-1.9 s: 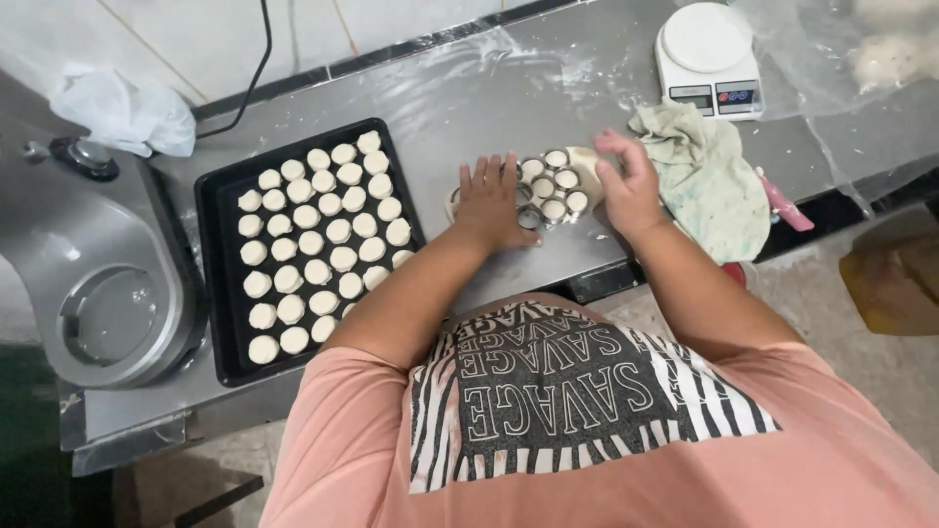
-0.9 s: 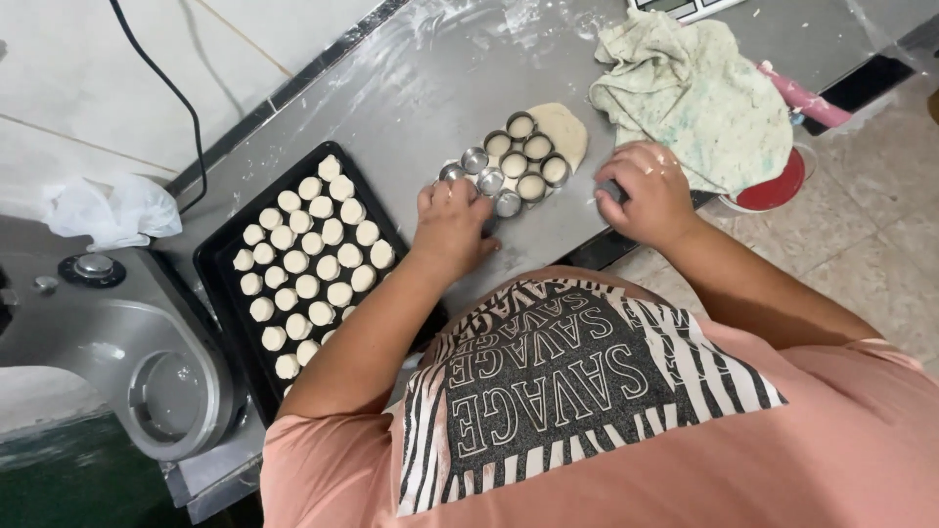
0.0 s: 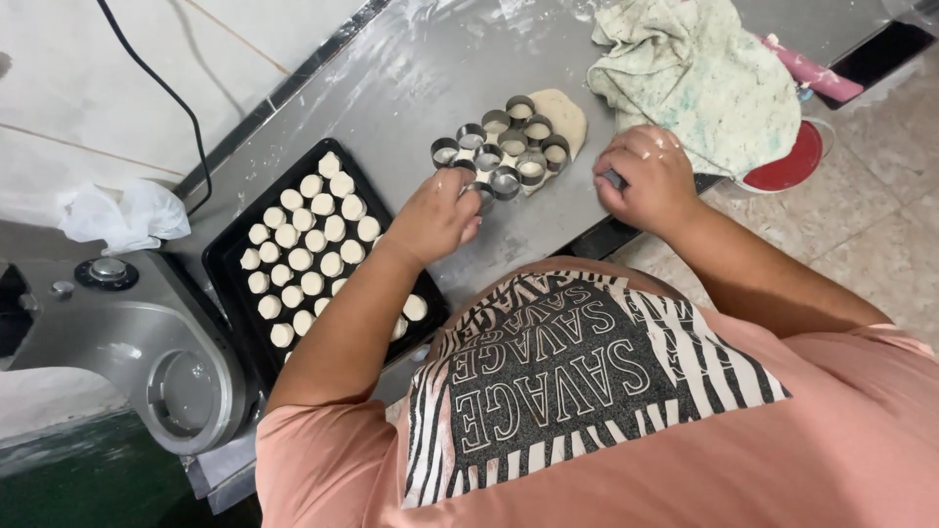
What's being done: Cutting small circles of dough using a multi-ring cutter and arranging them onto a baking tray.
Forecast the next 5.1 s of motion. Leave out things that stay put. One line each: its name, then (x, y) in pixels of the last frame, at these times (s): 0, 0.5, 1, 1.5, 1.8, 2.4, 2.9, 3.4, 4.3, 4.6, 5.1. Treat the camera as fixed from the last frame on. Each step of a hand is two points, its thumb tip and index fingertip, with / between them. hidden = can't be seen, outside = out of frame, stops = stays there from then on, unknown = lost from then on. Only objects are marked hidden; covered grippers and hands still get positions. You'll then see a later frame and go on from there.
metal multi-ring dough cutter: (499, 153) (489, 144) (423, 112) (406, 93) (403, 102) stops
flat sheet of dough: (555, 125) (555, 125) (555, 125) (555, 125) (555, 125) (543, 141) (551, 137) (559, 132) (572, 120) stops
small dough round: hidden hidden hidden hidden (512, 116) (512, 116) (514, 117) (518, 111) (363, 339) (319, 401) (276, 451)
small dough round: hidden hidden hidden hidden (530, 137) (530, 137) (530, 137) (530, 137) (499, 145) (496, 147) (484, 93)
left hand: (480, 217)/(467, 203) (464, 212)/(452, 206) (381, 189)/(393, 187) (421, 151)/(414, 148) (455, 145)/(453, 119) (468, 143)/(474, 134) (504, 120)/(505, 106) (512, 123)/(513, 101) (376, 325)/(360, 309) (340, 381)/(324, 371) (284, 439)/(271, 432)
right hand: (596, 179)/(603, 172) (596, 178)/(604, 172) (594, 174)/(600, 171) (547, 90)/(532, 72) (521, 89)/(515, 92) (536, 104)/(534, 106) (547, 81)/(539, 72) (537, 71)/(538, 51) (499, 140)/(504, 131) (497, 159)/(495, 136) (478, 92)/(474, 88)

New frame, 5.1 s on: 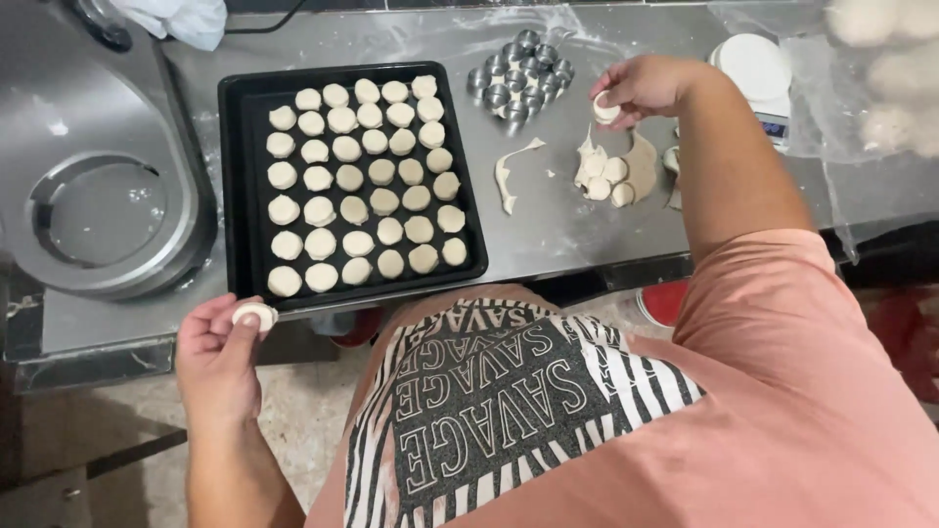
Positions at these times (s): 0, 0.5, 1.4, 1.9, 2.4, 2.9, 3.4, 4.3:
small dough round: (254, 315) (199, 282) (202, 267) (204, 267) (243, 112) (260, 104) stops
small dough round: (606, 107) (440, 97) (288, 98) stops
left hand: (249, 312)/(230, 299) (211, 279)/(189, 274) (224, 265)/(216, 258) (227, 269)/(215, 257) (246, 115)/(243, 94) (241, 96)/(259, 91) (301, 83)/(299, 68) (596, 146)/(585, 148)
right hand: (600, 104)/(594, 100) (448, 105)/(434, 93) (295, 79)/(293, 105) (305, 84)/(297, 94) (554, 227)/(554, 224) (610, 270)/(614, 268) (637, 250)/(641, 247) (646, 216)/(653, 216)

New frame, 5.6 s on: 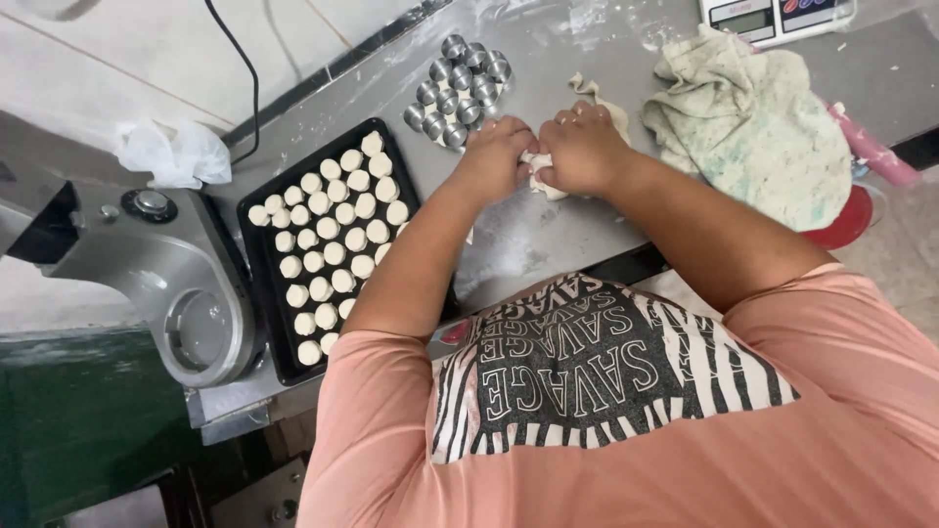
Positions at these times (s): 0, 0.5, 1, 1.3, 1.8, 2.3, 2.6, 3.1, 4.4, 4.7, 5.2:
small dough round: (538, 161) (535, 181) (529, 185) (539, 185) (519, 209) (392, 266) (245, 243) (270, 237) stops
small dough round: (575, 155) (575, 155) (575, 155) (575, 155) (575, 155) (575, 155) (575, 155) (575, 155) (584, 155) (577, 160) (430, 316)
small dough round: (552, 189) (538, 213) (525, 236) (518, 249) (513, 243) (509, 237) stops
left hand: (526, 170)/(532, 154) (512, 193)/(506, 183) (541, 225)/(520, 185) (526, 234)/(525, 224) (523, 239)/(507, 204) (392, 271)/(393, 256) (253, 248)/(249, 241) (259, 238)/(271, 228) (471, 340)/(482, 313) (431, 348)/(432, 323) (441, 328)/(428, 295)
right hand: (541, 173)/(550, 153) (538, 199)/(535, 186) (520, 204)/(517, 185) (531, 199)/(524, 182) (526, 215)/(513, 181) (469, 263)/(456, 235) (543, 252)/(540, 239) (601, 268)/(600, 256) (593, 149)/(578, 145) (583, 162)/(580, 150) (433, 337)/(433, 300)

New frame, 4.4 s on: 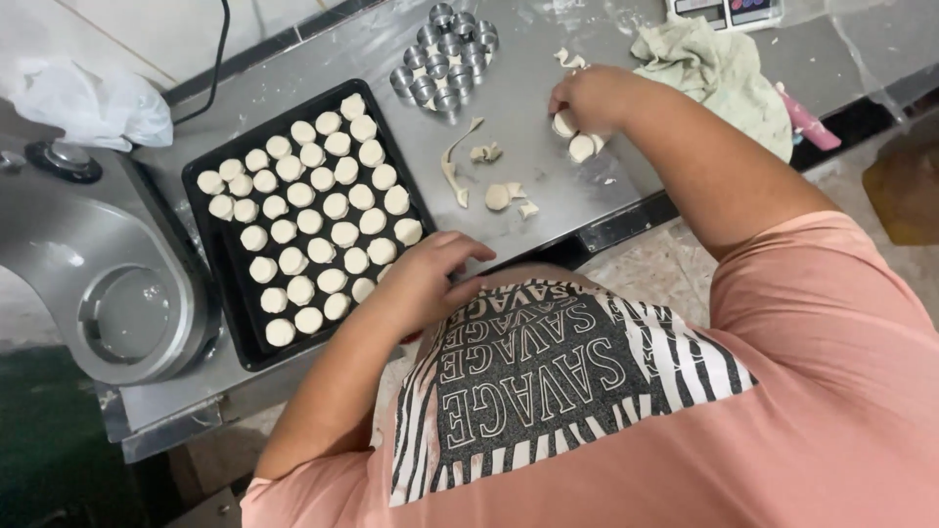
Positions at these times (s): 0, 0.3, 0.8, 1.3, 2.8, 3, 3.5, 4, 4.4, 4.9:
small dough round: (563, 125) (561, 126) (435, 264) (222, 245) hidden (221, 235) stops
small dough round: (581, 148) (581, 148) (581, 148) (581, 148) (581, 148) (581, 148) (577, 146) (478, 223) (395, 276) (226, 262)
left hand: (479, 286)/(490, 258) (433, 301)/(432, 276) (447, 275)/(428, 247) (232, 248)/(225, 242) (249, 240)/(252, 231) (330, 265)/(336, 255) (382, 312)/(386, 298) (438, 297)/(419, 263) (403, 281)/(390, 265) (219, 262)/(215, 252)
right hand: (574, 117)/(556, 116) (568, 126)/(562, 118) (442, 283)/(436, 249) (514, 219)/(512, 198) (602, 144)/(597, 132) (608, 123)/(583, 114) (584, 141)/(578, 143) (492, 235)/(475, 198) (447, 275)/(430, 248) (545, 224)/(540, 211)

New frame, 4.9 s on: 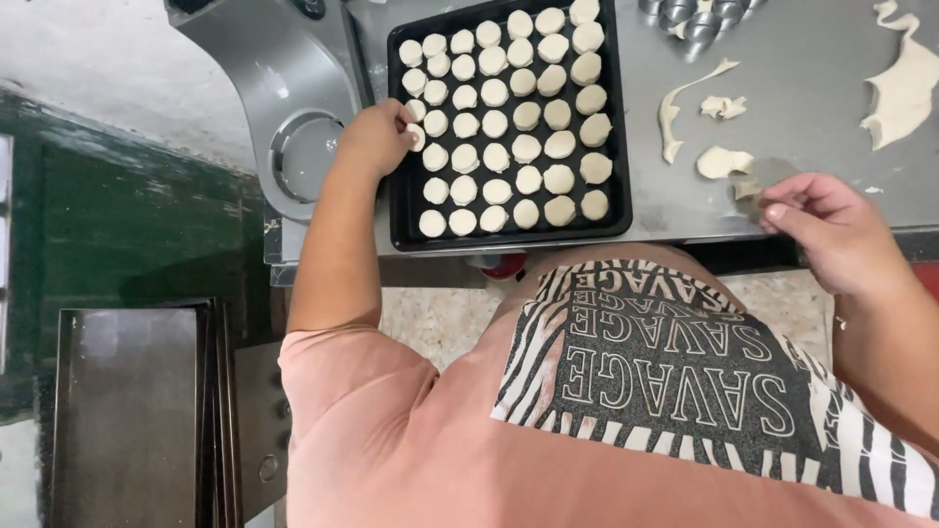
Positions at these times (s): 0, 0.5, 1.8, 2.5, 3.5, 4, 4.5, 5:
small dough round: (716, 163) (716, 163) (723, 192) (557, 187) (419, 178) stops
small dough scrap: (745, 188) (745, 188) (747, 198) (806, 173) (811, 179) (818, 179) (808, 174) (798, 177)
left hand: (409, 136)/(407, 125) (409, 140)/(416, 136) (718, 203)/(721, 184) (571, 199)/(563, 186) (412, 171)/(417, 164) (406, 174)/(404, 175) (449, 179)/(452, 171) (610, 256)/(621, 251)
right hand: (767, 213)/(767, 197) (809, 198)/(811, 181) (736, 216)/(745, 186) (793, 181)/(810, 168) (793, 180)/(804, 175) (801, 179)/(813, 172) (787, 180)/(796, 162) (815, 52)/(828, 11)

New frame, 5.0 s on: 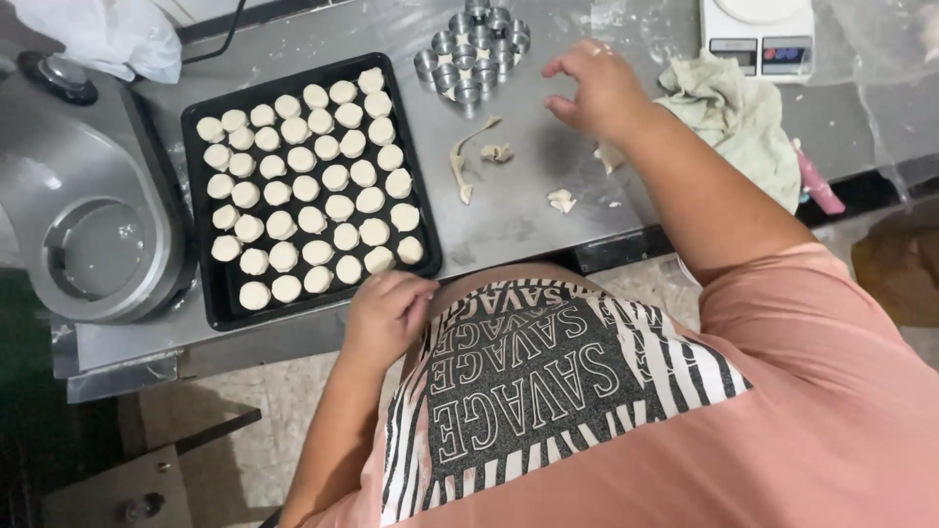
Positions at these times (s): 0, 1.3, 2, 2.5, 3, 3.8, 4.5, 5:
metal multi-ring dough cutter: (472, 53) (491, 133) (484, 149) (562, 108) (551, 121) (539, 124) (545, 121) (552, 116)
left hand: (426, 294)/(433, 288) (482, 183)/(471, 179) (468, 200)/(456, 187) (545, 144)/(529, 145) (547, 151)/(526, 152) (540, 161)/(514, 153) (539, 155)/(519, 148) (528, 154)/(523, 148)
right hand: (550, 105)/(549, 74) (566, 158)/(582, 111) (583, 169)/(567, 168) (650, 68)/(644, 66) (565, 109)/(549, 68) (539, 137)/(539, 70) (552, 117)/(545, 55) (632, 54)/(629, 51)

